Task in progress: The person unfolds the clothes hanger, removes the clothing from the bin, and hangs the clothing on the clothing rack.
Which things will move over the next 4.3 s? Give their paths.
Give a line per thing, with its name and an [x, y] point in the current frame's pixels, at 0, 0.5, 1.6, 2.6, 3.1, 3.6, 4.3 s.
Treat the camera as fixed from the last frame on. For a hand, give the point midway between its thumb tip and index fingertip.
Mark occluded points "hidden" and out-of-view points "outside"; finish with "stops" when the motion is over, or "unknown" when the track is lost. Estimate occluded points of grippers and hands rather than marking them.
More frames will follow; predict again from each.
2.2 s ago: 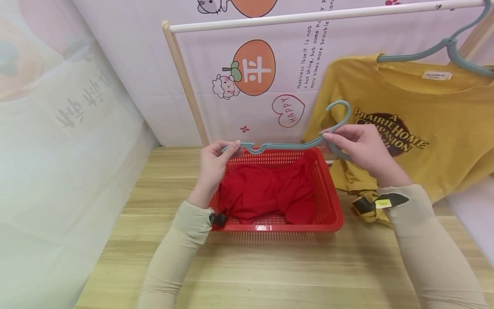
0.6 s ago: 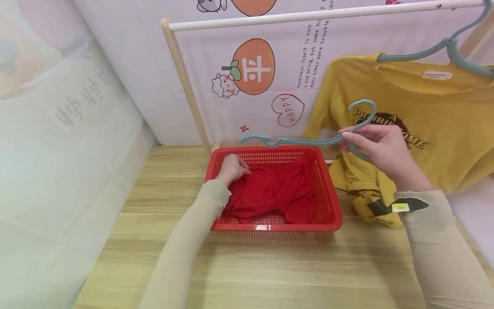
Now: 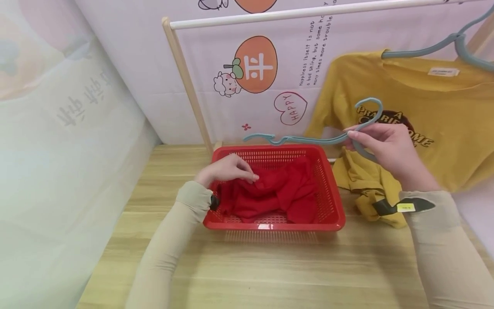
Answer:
teal folding clothes hanger: [350, 135] [349, 138] [350, 138] [363, 135] [339, 138] [316, 142] [315, 141]
red T-shirt: [272, 191] [273, 191] [274, 190] [268, 180] stops
left hand: [261, 179] [262, 186] [272, 176] [256, 141] [271, 140] [286, 141] [283, 153]
right hand: [354, 134] [352, 137] [354, 137] [366, 135] [345, 136] [319, 140] [318, 139]

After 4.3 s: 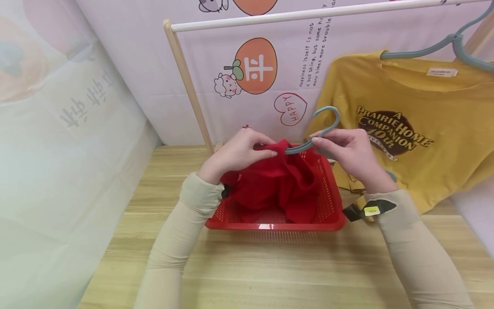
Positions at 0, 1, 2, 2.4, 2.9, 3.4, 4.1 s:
teal folding clothes hanger: [315, 142] [276, 122] [254, 131] [251, 136] [257, 137] [254, 133] [252, 128]
left hand: [283, 154] [275, 136] [256, 147] [252, 151] [257, 152] [256, 147] [253, 147]
right hand: [318, 139] [313, 141] [354, 148] [354, 144] [340, 142] [318, 138] [325, 139]

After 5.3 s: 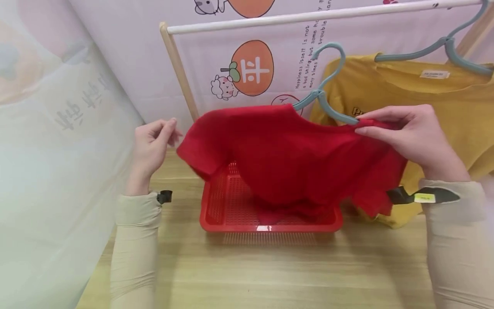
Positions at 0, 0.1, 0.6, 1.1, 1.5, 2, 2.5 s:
teal folding clothes hanger: [319, 94] [314, 97] [277, 116] [246, 101] [253, 107] [263, 115] hidden
red T-shirt: [293, 160] [293, 163] [282, 174] [282, 165] [278, 171] [280, 175] hidden
left hand: [188, 126] [192, 124] [244, 142] [221, 135] [226, 139] [234, 143] unknown
right hand: [363, 127] [361, 128] [336, 134] [382, 116] [363, 118] [333, 131] unknown

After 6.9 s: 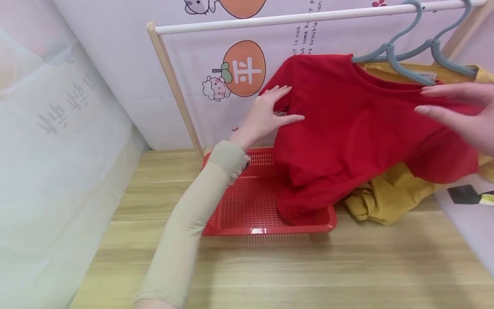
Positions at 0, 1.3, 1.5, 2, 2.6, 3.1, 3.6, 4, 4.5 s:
left hand: [302, 102] [218, 204] stops
right hand: [429, 97] [306, 204] [310, 208] [333, 167] [394, 162] [361, 171] [319, 176] [318, 177] [339, 137]

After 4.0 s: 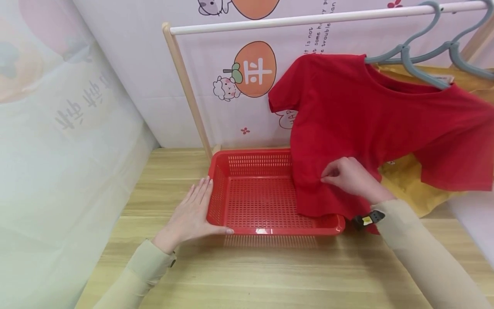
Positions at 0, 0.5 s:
red T-shirt: [366, 134] [369, 124]
right hand: [326, 180] [349, 139]

